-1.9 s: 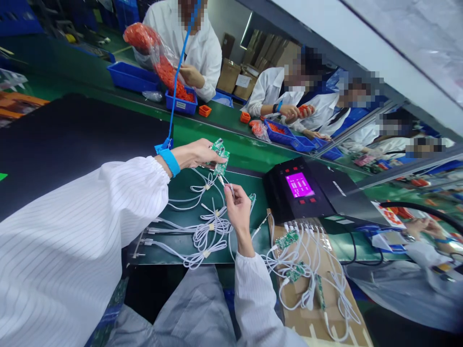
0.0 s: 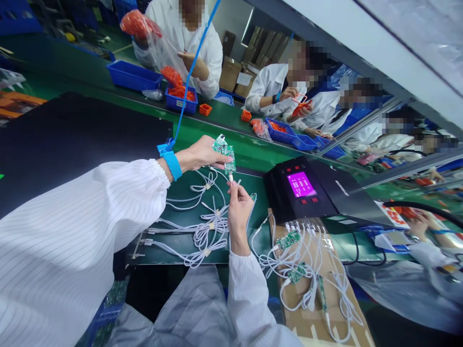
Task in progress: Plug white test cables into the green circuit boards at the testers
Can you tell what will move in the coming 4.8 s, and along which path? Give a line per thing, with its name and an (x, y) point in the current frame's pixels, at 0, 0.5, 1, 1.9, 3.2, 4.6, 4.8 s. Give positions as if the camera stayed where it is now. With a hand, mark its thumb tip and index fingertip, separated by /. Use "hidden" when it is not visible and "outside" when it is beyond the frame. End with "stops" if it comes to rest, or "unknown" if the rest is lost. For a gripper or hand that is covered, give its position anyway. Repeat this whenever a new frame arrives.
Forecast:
green circuit board: (229, 159) (232, 157) (237, 162) (247, 171) (247, 173) (232, 169) (221, 172)
green circuit board: (219, 146) (223, 143) (231, 151) (247, 167) (247, 170) (234, 164) (222, 158)
white test cable: (232, 183) (234, 181) (243, 183) (250, 179) (252, 180) (234, 176) (224, 177)
right hand: (234, 182)/(226, 186) (239, 180)/(231, 181) (251, 184)/(254, 176) (252, 182)/(250, 179) (255, 181)/(254, 180) (238, 174)/(237, 174) (225, 175)/(224, 175)

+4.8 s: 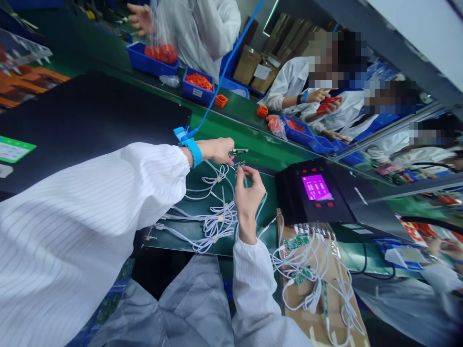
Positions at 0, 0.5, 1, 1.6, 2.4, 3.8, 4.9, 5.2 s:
green circuit board: (238, 165) (211, 179) stops
green circuit board: (239, 151) (240, 147) (234, 160) (247, 181) (250, 178) (253, 178) (249, 180) (247, 181)
white test cable: (240, 171) (224, 178) (229, 185) hidden hidden hidden hidden hidden
white test cable: hidden hidden (222, 206) (244, 203) (248, 204) (254, 203) (248, 202) (247, 203)
left hand: (233, 165)/(228, 160) (237, 159)/(231, 157) (243, 161)/(234, 169) (252, 181)/(252, 175) (255, 177)/(252, 173) (256, 179)/(253, 172) (253, 184)/(249, 174) (250, 187)/(246, 174)
right hand: (242, 169)/(239, 169) (216, 191)/(215, 188) (221, 207)/(218, 202) (244, 204)/(239, 202) (251, 204)/(245, 211) (256, 205)/(248, 208) (251, 203)/(246, 210) (249, 203)/(245, 210)

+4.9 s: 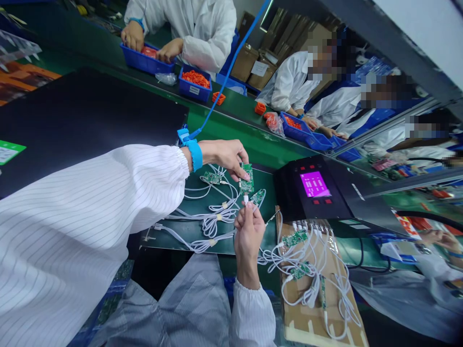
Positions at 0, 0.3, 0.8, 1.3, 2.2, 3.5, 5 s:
green circuit board: (247, 178) (244, 180) (244, 179) (258, 180) (252, 211) (254, 214) (197, 186)
white test cable: (246, 201) (245, 202) (244, 201) (248, 205) (252, 222) (256, 219) (209, 192)
left hand: (251, 182)/(247, 173) (248, 186)/(243, 173) (249, 184)/(242, 173) (264, 178)/(257, 168) (261, 211)/(263, 216) (260, 213)/(253, 214) (142, 146)/(133, 142)
right hand: (249, 202)/(244, 209) (248, 202)/(243, 209) (246, 201)/(241, 204) (267, 215)/(252, 221) (264, 223)/(259, 222) (268, 220)/(261, 220) (194, 204)/(189, 207)

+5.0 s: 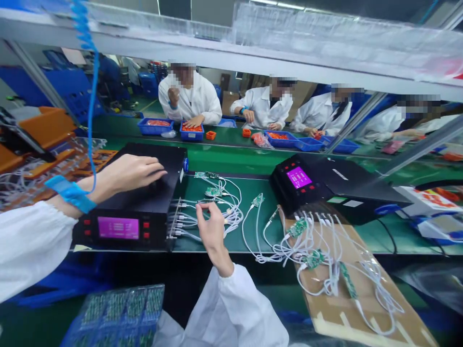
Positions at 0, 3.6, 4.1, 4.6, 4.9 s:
white test cable: (250, 210) (250, 210) (250, 210) (259, 202) (282, 212)

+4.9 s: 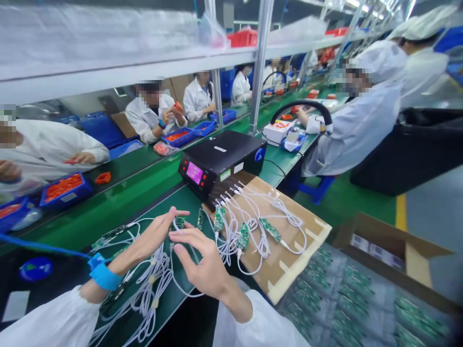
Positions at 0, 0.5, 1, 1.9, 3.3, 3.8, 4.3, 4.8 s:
green circuit board: (179, 222) (169, 203) (163, 197) (206, 198) hidden hidden (212, 207) (219, 212)
white test cable: (174, 243) (178, 224) (177, 228) (187, 227) stops
white test cable: (216, 236) (216, 236) (216, 236) (216, 236) (218, 227) (227, 226) (223, 233) hidden
left hand: (183, 208)/(191, 215) (176, 179)/(180, 191) (150, 172)/(162, 182) (220, 194)/(216, 202) unknown
right hand: (176, 247)/(168, 243) (187, 231)/(178, 245) (178, 233)/(174, 241) (234, 206)/(231, 208) (220, 214)/(215, 223) (225, 219)/(222, 230) (222, 233)/(220, 241) (225, 293)/(223, 245)

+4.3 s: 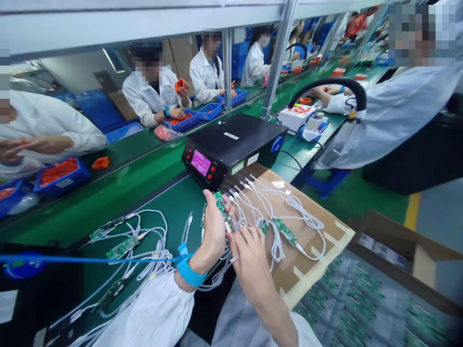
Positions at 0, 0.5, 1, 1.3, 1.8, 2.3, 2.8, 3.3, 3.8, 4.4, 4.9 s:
green circuit board: (217, 200) (227, 206) (252, 209) (273, 219) (264, 201) (270, 203) (278, 205) (279, 192) (270, 199) (286, 201) (281, 189)
green circuit board: (221, 205) (228, 210) (254, 209) (275, 220) (264, 201) (270, 203) (278, 206) (279, 193) (269, 200) (285, 201) (280, 189)
green circuit board: (263, 227) (263, 227) (263, 227) (265, 217) (266, 202) (273, 205) (282, 207) (291, 197) (274, 200) (290, 201) (285, 188)
green circuit board: (285, 231) (285, 231) (285, 231) (285, 231) (285, 231) (285, 231) (285, 231) (285, 231) (285, 231) (290, 215) (294, 201)
white test cable: (257, 258) (257, 258) (257, 258) (257, 258) (267, 251) (274, 247) (279, 249) (262, 257) hidden hidden hidden
white test cable: (300, 249) (300, 249) (300, 249) (300, 249) (300, 249) (300, 249) (300, 249) (300, 249) (300, 249) (303, 213) (293, 222)
left hand: (203, 185)/(226, 203) (221, 181)/(235, 199) (270, 201)/(267, 211) (290, 211)/(287, 224) (264, 186)/(268, 197) (264, 184)/(273, 194) (271, 185)/(279, 197) (286, 173)/(287, 184) (289, 191)/(283, 198) (298, 191)/(297, 202) (294, 176)/(293, 187)
right hand: (231, 235)/(228, 242) (234, 304)/(232, 251) (284, 229)/(279, 232) (306, 227)/(297, 235) (279, 251)/(273, 262) (274, 252)/(275, 267) (281, 256)/(277, 265) (259, 276)/(264, 265) (284, 211)/(288, 218) (306, 196)/(302, 211) (296, 225)/(301, 237)

